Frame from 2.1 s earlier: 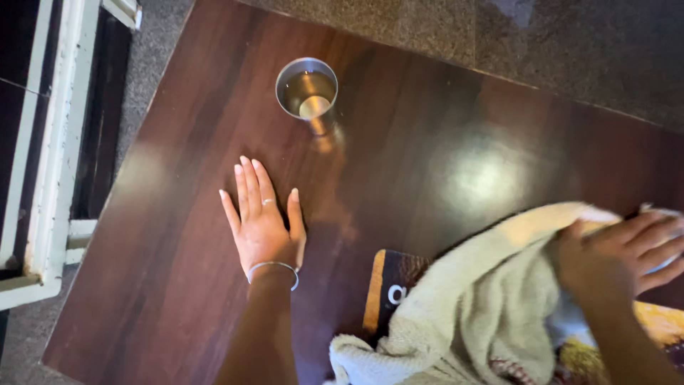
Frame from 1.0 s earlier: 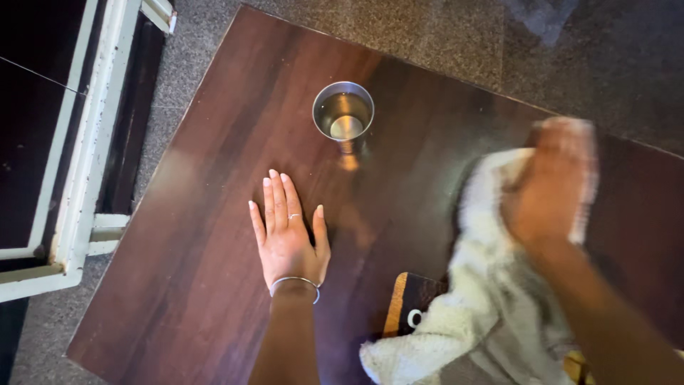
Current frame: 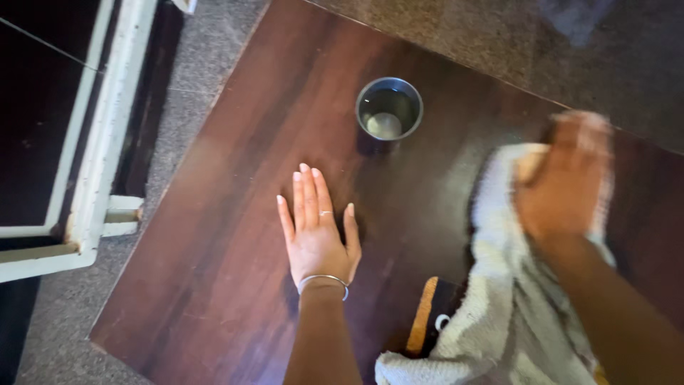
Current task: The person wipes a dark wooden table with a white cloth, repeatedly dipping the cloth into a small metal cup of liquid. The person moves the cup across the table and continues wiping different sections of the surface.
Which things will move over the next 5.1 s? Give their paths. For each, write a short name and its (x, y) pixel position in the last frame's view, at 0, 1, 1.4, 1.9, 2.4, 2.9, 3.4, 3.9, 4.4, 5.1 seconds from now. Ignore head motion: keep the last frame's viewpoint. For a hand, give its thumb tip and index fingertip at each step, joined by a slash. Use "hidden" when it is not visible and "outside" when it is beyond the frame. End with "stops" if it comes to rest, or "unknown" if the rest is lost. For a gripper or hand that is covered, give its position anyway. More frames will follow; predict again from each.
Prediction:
white cloth with red stitching: (508, 289) (491, 302) (537, 282) (501, 266) (382, 245) (331, 188) (283, 232) (298, 213) (307, 264) (439, 217)
left hand: (350, 208)/(312, 171) (344, 215)/(307, 176) (347, 213)/(311, 174) (344, 210)/(305, 172) (247, 216)/(213, 188) (209, 210)/(171, 182) (204, 213)/(173, 182) (200, 221)/(172, 188) (203, 227)/(172, 193) (205, 220)/(175, 185)
right hand: (512, 171)/(573, 119) (424, 213)/(443, 161) (584, 198)/(660, 167) (417, 258)/(408, 200) (308, 255)/(293, 198) (261, 132)/(278, 82) (246, 242)/(242, 183) (242, 163)/(246, 109) (243, 252)/(252, 209) (457, 148)/(453, 140)

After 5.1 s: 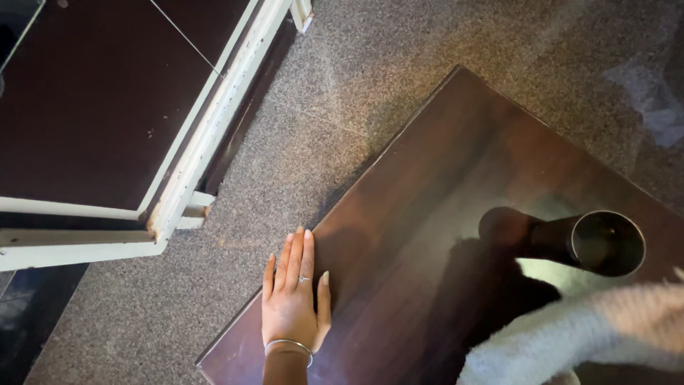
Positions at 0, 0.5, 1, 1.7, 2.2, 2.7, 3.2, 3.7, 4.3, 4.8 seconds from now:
white cloth with red stitching: (566, 337) (520, 361) (525, 374) (534, 376) (531, 375) outside outside (544, 379) (535, 371) outside
left hand: (324, 274)/(304, 231) (320, 274)/(304, 233) (382, 213)/(342, 176) (393, 213)/(347, 171) (396, 211)/(350, 168) (390, 207)/(344, 165) (388, 207)/(342, 165) (386, 205)/(339, 163) stops
right hand: (609, 276)/(597, 261) (582, 252)/(574, 237) (593, 265)/(576, 248) (600, 276)/(590, 248) (590, 270)/(575, 253) (599, 270)/(589, 276) (597, 282)/(584, 251) (645, 292)/(625, 253) (620, 278)/(593, 248) (621, 265)/(583, 247)

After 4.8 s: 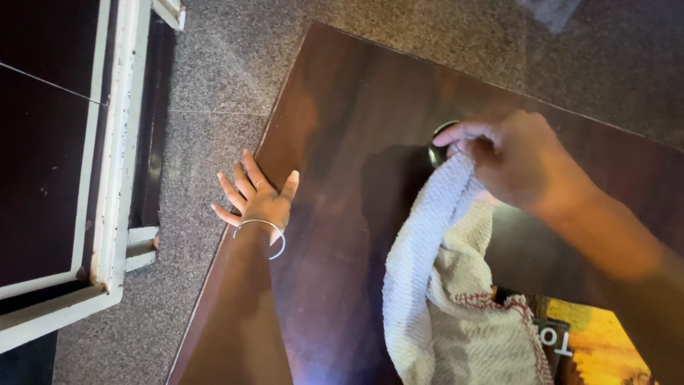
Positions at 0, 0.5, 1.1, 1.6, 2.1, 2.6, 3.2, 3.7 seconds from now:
white cloth with red stitching: (449, 278) (459, 289) (460, 295) (456, 293) (458, 295) (447, 291) (374, 268) (361, 239)
right hand: (471, 151)/(445, 147) (461, 144)/(442, 141) (442, 145)/(438, 146) (420, 126)/(442, 152) (431, 123)/(451, 154) (444, 152)/(448, 162) (336, 183)/(316, 167) (328, 180)/(344, 130)

